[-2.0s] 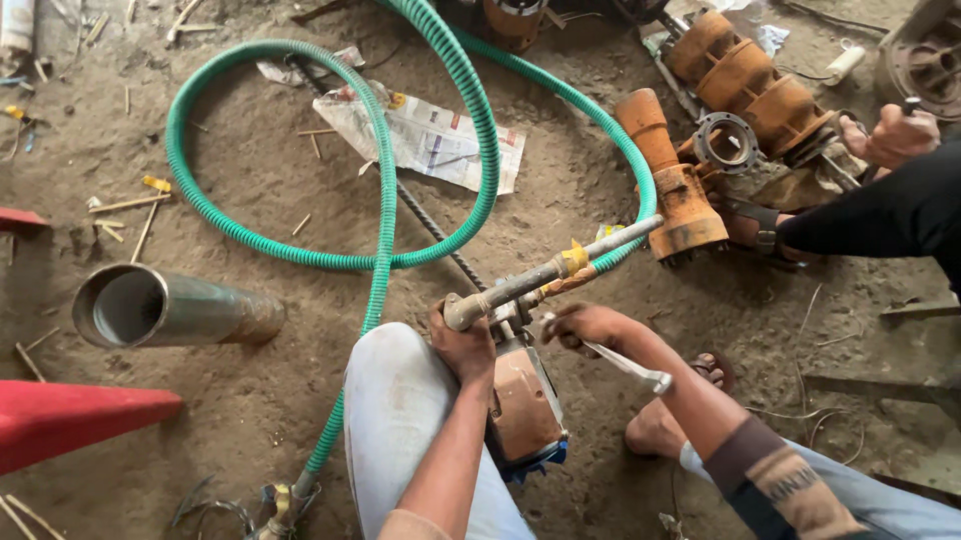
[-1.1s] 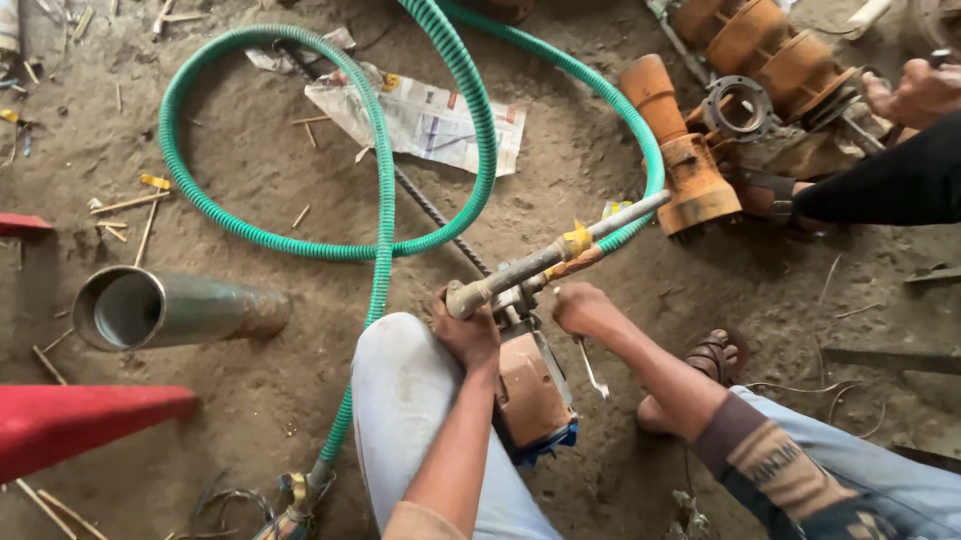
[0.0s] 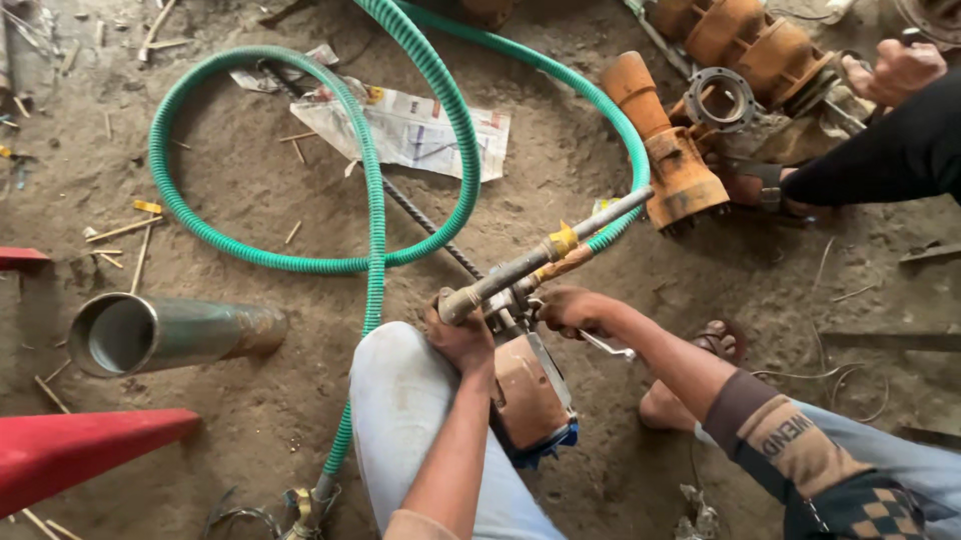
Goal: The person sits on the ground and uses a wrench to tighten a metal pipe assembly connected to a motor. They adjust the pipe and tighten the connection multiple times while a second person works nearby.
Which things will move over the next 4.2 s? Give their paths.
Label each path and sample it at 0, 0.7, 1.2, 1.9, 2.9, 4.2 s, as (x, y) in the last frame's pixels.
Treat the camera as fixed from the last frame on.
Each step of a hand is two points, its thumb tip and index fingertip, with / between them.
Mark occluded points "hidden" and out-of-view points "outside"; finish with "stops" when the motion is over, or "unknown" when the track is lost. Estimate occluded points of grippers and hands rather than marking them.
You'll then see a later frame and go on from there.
silver metal wrench: (589, 336) (578, 350) (620, 317) (839, 276) (813, 52) (560, 141)
motor with metal pipe assembly: (510, 318) (511, 320) (506, 319) (494, 327) (554, 293) (543, 271)
left hand: (468, 295)/(448, 291) (470, 297)/(449, 294) (461, 296)/(441, 295) (457, 302)/(433, 301) (521, 274)/(495, 284) (575, 272)/(482, 289)
right hand: (540, 336)/(523, 328) (539, 341)/(535, 337) (613, 314)/(602, 312) (841, 316)/(777, 243) (832, 26)/(796, 41) (550, 169)/(550, 182)

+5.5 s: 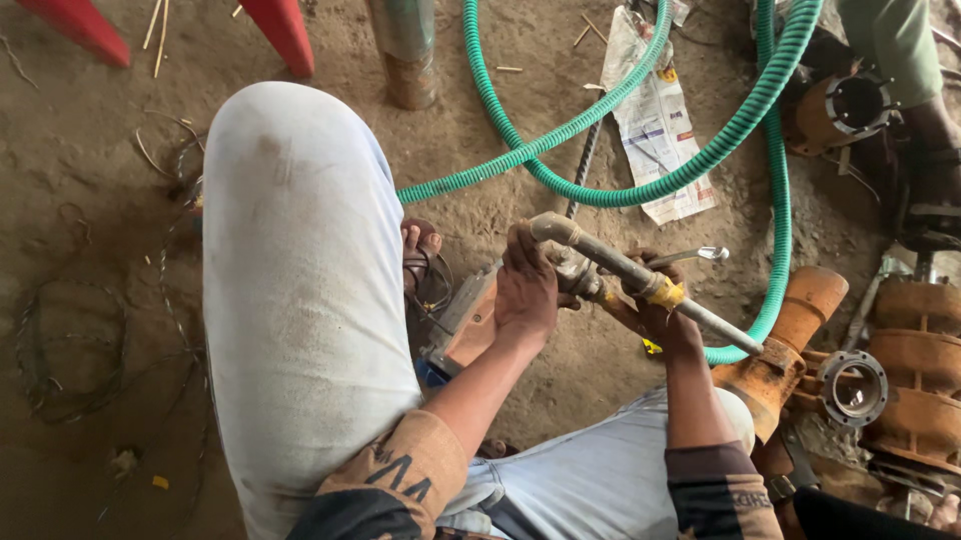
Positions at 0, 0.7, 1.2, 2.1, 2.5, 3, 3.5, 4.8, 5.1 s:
silver metal wrench: (676, 256) (658, 201) (644, 225) (611, 241) (584, 235) (589, 236) (571, 218) (562, 220) (559, 217)
left hand: (538, 272)/(521, 225) (536, 273)/(521, 226) (579, 306)/(517, 233) (568, 299)/(519, 226) (575, 307)/(516, 229) (566, 294)/(516, 225) (571, 302)/(514, 225) (573, 307)/(515, 230) (565, 297)/(515, 228)
right hand: (636, 271)/(632, 253) (635, 219)/(625, 229) (612, 235)/(606, 247) (610, 272)/(604, 254) (611, 280)/(604, 277) (610, 281)/(604, 275) stops

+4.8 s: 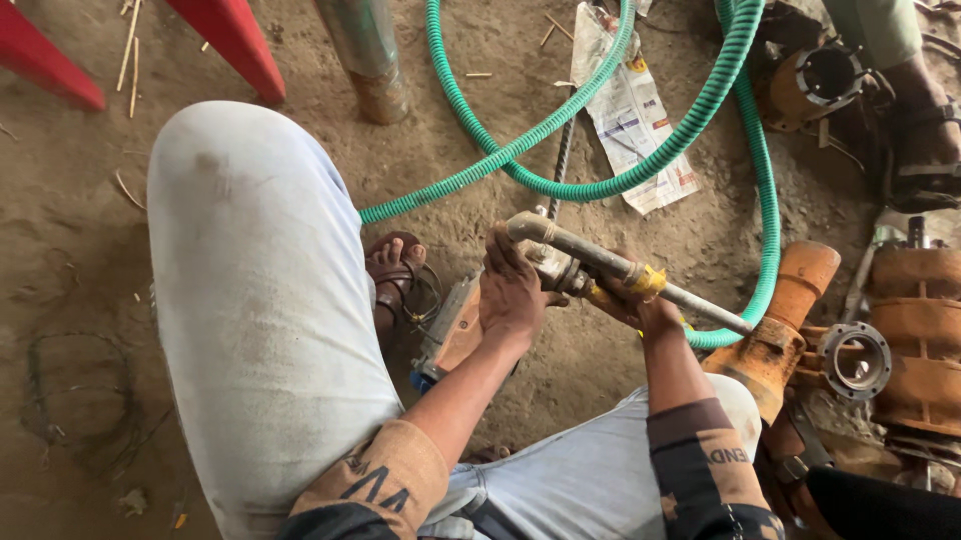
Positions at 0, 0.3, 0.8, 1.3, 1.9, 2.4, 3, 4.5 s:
silver metal wrench: (547, 216) (543, 213) (565, 227) (557, 221) (707, 220) (647, 203) (659, 219) (646, 208)
left hand: (564, 301)/(499, 230) (556, 292)/(498, 228) (566, 304)/(496, 228) (559, 299)/(498, 234) (558, 297)/(498, 229) (544, 289)/(499, 226) (559, 303)/(500, 239) (571, 301)/(502, 233)
right hand: (595, 274)/(590, 266) (594, 274)/(590, 265) (592, 272)/(588, 263) (592, 274)/(589, 263) (674, 228)/(660, 238) (623, 226)/(613, 232) (628, 236)/(607, 252) (624, 227)/(617, 232)

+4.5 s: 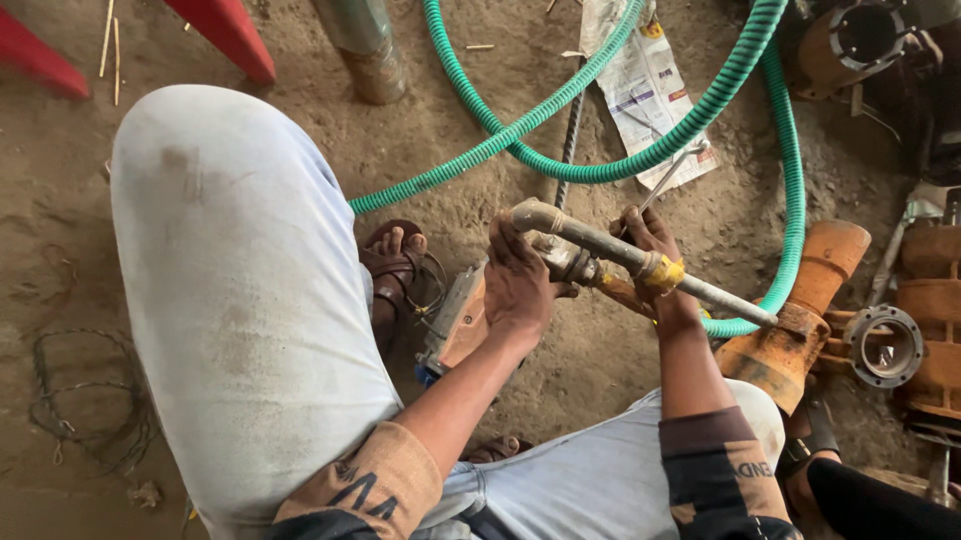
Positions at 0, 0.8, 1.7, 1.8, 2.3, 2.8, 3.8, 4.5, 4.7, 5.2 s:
silver metal wrench: (658, 189) (651, 213) (657, 187) (641, 203) (654, 191) (656, 192) (659, 194) (676, 185) (680, 187) (660, 186)
green ribbed hose: (619, 170) (619, 170) (619, 170) (619, 170) (619, 170) (614, 170) (605, 170) (532, 150) (526, 159) (547, 151)
left hand: (576, 290)/(502, 219) (562, 280)/(505, 214) (571, 293)/(503, 224) (574, 292)/(503, 224) (575, 290)/(498, 218) (553, 280)/(503, 218) (641, 133)/(606, 89) (549, 154)/(526, 142) (536, 163)/(522, 159) (545, 159)/(529, 145)
right hand: (634, 209)/(626, 215) (613, 228)/(611, 236) (623, 237)/(617, 225) (601, 250)/(601, 227) (623, 219)/(614, 224) (608, 228)/(608, 226) (636, 200)/(621, 209) (624, 221)/(620, 228) (613, 226)/(616, 229) (618, 218)/(609, 230)

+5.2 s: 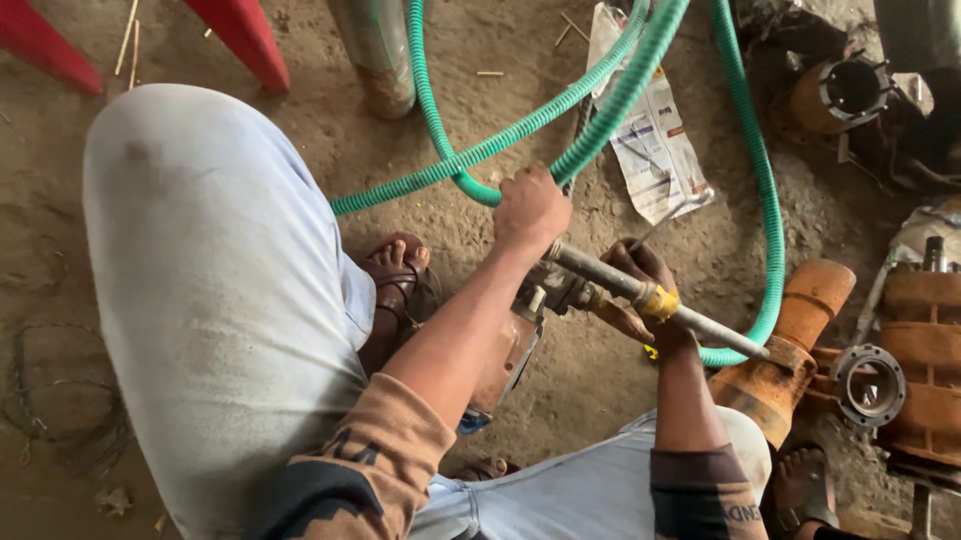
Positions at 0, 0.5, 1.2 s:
silver metal wrench: (661, 220) (660, 216) (627, 222)
right hand: (619, 249)/(609, 261) (618, 243)/(615, 251) (605, 267)/(601, 256)

